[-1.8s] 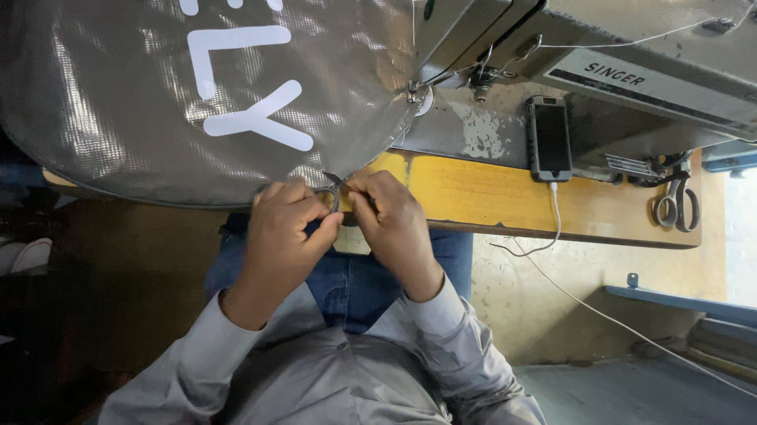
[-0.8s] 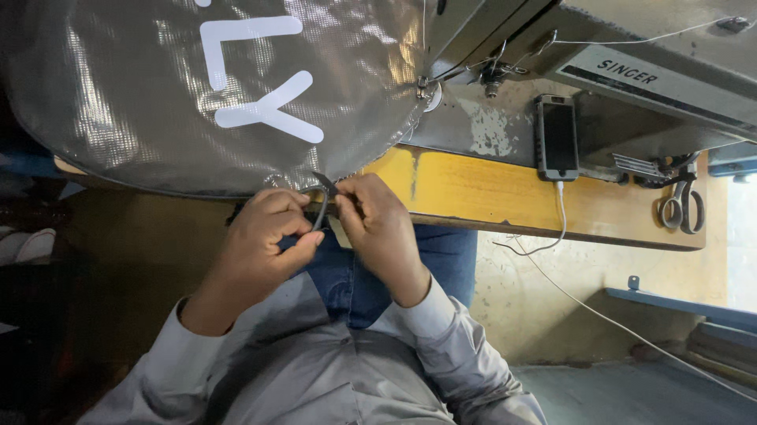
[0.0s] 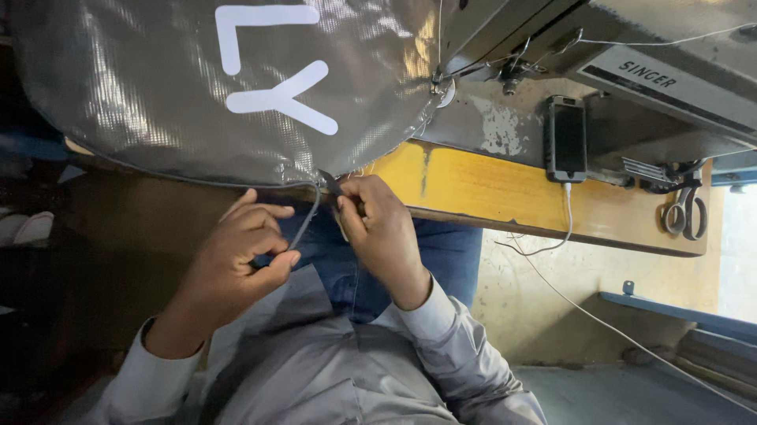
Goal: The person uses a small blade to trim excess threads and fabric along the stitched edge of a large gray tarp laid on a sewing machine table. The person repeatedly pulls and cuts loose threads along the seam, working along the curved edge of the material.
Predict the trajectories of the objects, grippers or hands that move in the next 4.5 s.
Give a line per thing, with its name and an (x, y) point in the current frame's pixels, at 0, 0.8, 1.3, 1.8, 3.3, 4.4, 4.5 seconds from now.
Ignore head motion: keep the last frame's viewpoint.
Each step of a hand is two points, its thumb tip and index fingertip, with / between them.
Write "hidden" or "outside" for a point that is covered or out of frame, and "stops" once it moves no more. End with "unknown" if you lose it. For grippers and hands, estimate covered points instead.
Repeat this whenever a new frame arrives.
gray tarp with GEELY lettering: (239, 65) (237, 74) (236, 78) (233, 83) (263, 45) (304, 40) (298, 40)
small metal blade: (332, 185) (327, 208) (326, 208) (298, 203) (367, 229) (412, 213) (407, 213)
dark gray binding strip: (305, 224) (275, 241) (272, 242) (266, 250) (355, 210) (427, 160) (423, 161)
left hand: (301, 255)/(280, 261) (255, 283)/(239, 290) (250, 281)/(245, 291) (240, 295)/(234, 302) (359, 157)/(365, 102) (445, 169)/(398, 173) (438, 171)/(403, 170)
right hand: (341, 198)/(343, 192) (337, 219)/(337, 214) (340, 217)/(340, 215) (308, 211)/(311, 212) (369, 238)/(371, 241) (413, 218)/(416, 226) (405, 220)/(410, 227)

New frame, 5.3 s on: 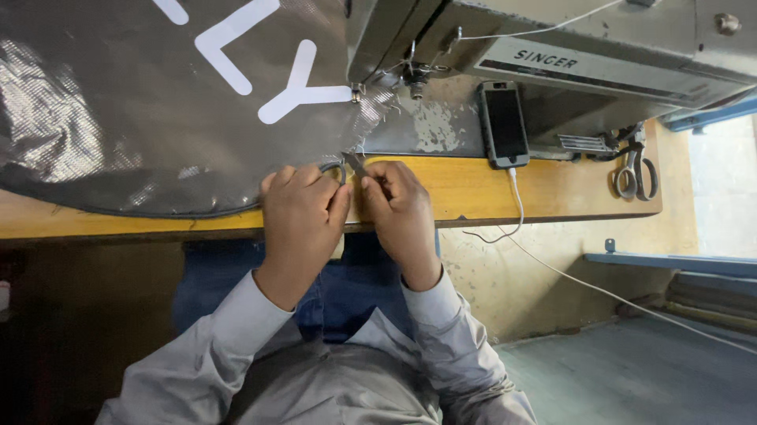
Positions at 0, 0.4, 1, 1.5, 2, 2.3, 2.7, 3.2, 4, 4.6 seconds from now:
gray tarp with GEELY lettering: (177, 83) (172, 85) (161, 90) (158, 96) (161, 100) (155, 101) (152, 106) (142, 111) (132, 118) (135, 118)
small metal blade: (356, 166) (333, 156) (315, 175) (303, 174) (299, 182) (303, 199) (297, 194) (271, 207) (252, 209) (234, 220)
dark gray binding strip: (343, 175) (337, 181) (317, 211) (302, 224) (298, 232) (282, 244) (271, 257) (251, 276) (220, 299) (196, 316)
left hand: (349, 182)/(333, 199) (340, 187)/(329, 207) (321, 234)/(306, 249) (299, 254)/(289, 266) (296, 263)/(288, 275) (276, 283)/(262, 298) (264, 303)/(247, 322) (235, 336)/(222, 354) (195, 371)/(185, 388) (158, 407)/(153, 418)
right hand: (366, 178)/(367, 175) (345, 167)/(344, 164) (328, 183)/(327, 177) (314, 181)/(312, 182) (311, 190)/(312, 188) (318, 213)/(318, 213) (310, 209)/(312, 210) (287, 219)/(287, 219) (264, 226)/(267, 227) (249, 235)/(254, 235)

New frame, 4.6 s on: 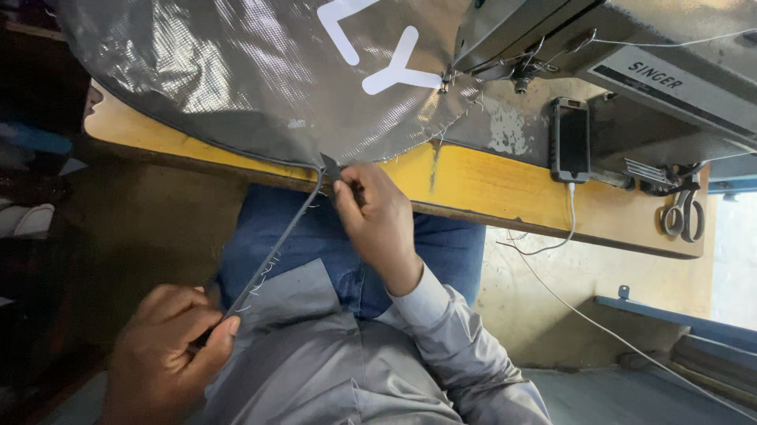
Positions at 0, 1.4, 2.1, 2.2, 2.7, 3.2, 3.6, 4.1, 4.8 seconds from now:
gray tarp with GEELY lettering: (270, 59) (285, 16) (287, 20) (290, 20) (299, 26) (299, 30) (300, 34) (300, 31) (299, 37)
small metal blade: (331, 169) (357, 230) (478, 186) (475, 188) (403, 252) (456, 185) (428, 132) (429, 140) (410, 146)
dark gray binding strip: (274, 251) (351, 198) (460, 205) (458, 207) (426, 213) (428, 160) (426, 156) (428, 160) (412, 187)
left hand: (233, 324)/(224, 334) (358, 155)/(378, 89) (435, 111)/(420, 49) (435, 109)/(420, 48) (456, 184)/(414, 182) (432, 172)/(408, 185) (427, 169)/(409, 183) (430, 171)/(411, 187) (414, 206)/(389, 222)
right hand: (341, 186)/(344, 187) (365, 240)/(368, 246) (480, 197)/(470, 198) (478, 198)/(465, 199) (410, 261)/(414, 265) (460, 191)/(462, 197) (435, 140)/(436, 135) (435, 146)/(435, 142) (417, 155)/(418, 150)

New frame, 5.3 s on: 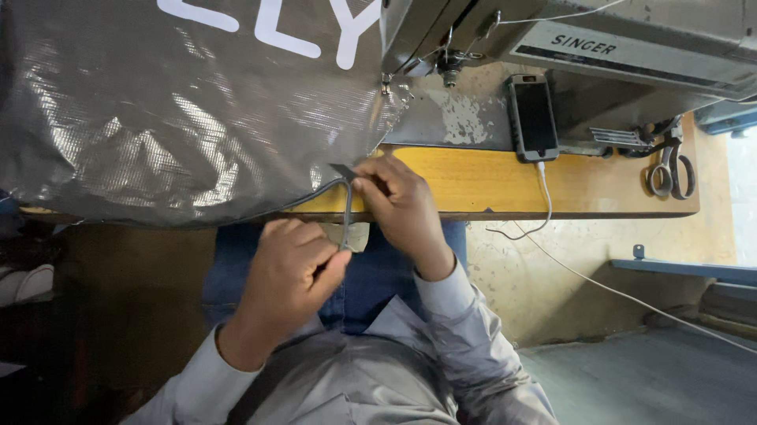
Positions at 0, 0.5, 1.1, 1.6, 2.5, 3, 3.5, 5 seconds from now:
gray tarp with GEELY lettering: (199, 85) (193, 91) (193, 97) (189, 107) (187, 114) (191, 106) (198, 91) (217, 67)
small metal blade: (345, 172) (344, 184) (319, 196) (304, 212) (293, 225) (307, 236) (302, 277) (375, 236)
dark gray binding strip: (347, 220) (332, 237) (325, 261) (313, 291) (288, 307) (297, 301) (312, 242) (380, 176)
left hand: (350, 249)/(331, 264) (330, 278)/(308, 298) (327, 321)/(304, 336) (314, 368)/(286, 383) (274, 402)/(247, 408) (271, 370)/(262, 352) (319, 198)/(325, 149) (394, 177)/(363, 187)
right hand: (355, 179)/(353, 171) (359, 193)/(355, 190) (330, 203)/(328, 199) (315, 217)/(313, 216) (307, 233)/(304, 231) (317, 242)/(322, 245) (308, 280)/(309, 279) (379, 239)/(381, 239)

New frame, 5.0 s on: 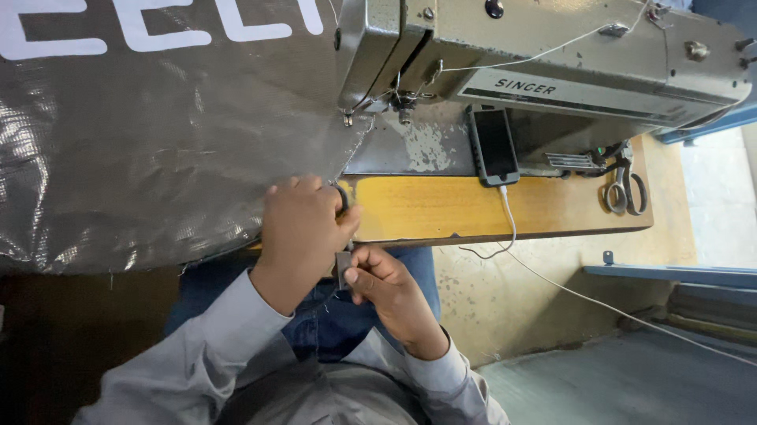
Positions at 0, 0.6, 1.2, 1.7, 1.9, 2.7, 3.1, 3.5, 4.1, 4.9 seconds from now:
gray tarp with GEELY lettering: (172, 106) (165, 111) (157, 118) (139, 128) (134, 131) (102, 154) (107, 159) (88, 170) (54, 180) (72, 171)
small metal blade: (343, 268) (334, 179) (323, 193) (316, 205) (305, 204) (290, 222) (283, 227) (274, 238) (260, 251) (240, 260)
dark gray binding strip: (345, 207) (333, 202) (323, 225) (313, 243) (313, 257) (292, 285) (286, 297) (270, 313) (251, 329) (239, 342)
left hand: (360, 207)/(330, 219) (335, 217)/(325, 221) (326, 247)/(313, 250) (315, 275)/(301, 280) (315, 302)/(306, 305) (289, 344)/(278, 343) (281, 359)/(272, 356) (262, 386)/(254, 387) (238, 420)/(223, 422) outside
right hand: (347, 271)/(349, 270) (344, 186)/(346, 182) (334, 199)/(335, 194) (322, 213)/(323, 205) (320, 213)/(323, 216) (303, 230)/(305, 231) (297, 237)/(298, 234) (290, 248)/(291, 247) (275, 260)/(278, 258) (255, 272)/(255, 268)

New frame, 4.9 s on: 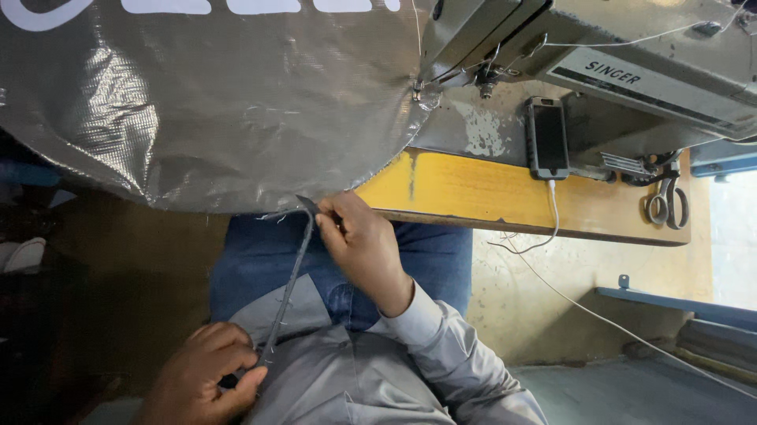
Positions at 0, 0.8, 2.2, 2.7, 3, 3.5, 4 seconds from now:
gray tarp with GEELY lettering: (227, 78) (222, 85) (209, 94) (205, 72) stops
small metal blade: (310, 205) (309, 210) (302, 218) (290, 230) (307, 230) (358, 125) (359, 106)
dark gray binding strip: (290, 287) (309, 228) (286, 245) (269, 258) (238, 268) (290, 188) (322, 180)
left hand: (266, 375)/(250, 371) (303, 240)/(310, 240) (273, 269)/(271, 284) (253, 291)/(256, 293) (218, 310)/(238, 318) (269, 213)/(300, 212) (306, 197)/(326, 195)
right hand: (322, 219)/(322, 215) (322, 219)/(320, 214) (317, 232)/(317, 228) (303, 239)/(304, 237) (320, 240)/(322, 236) (367, 137)/(368, 132) (359, 168)/(351, 159)

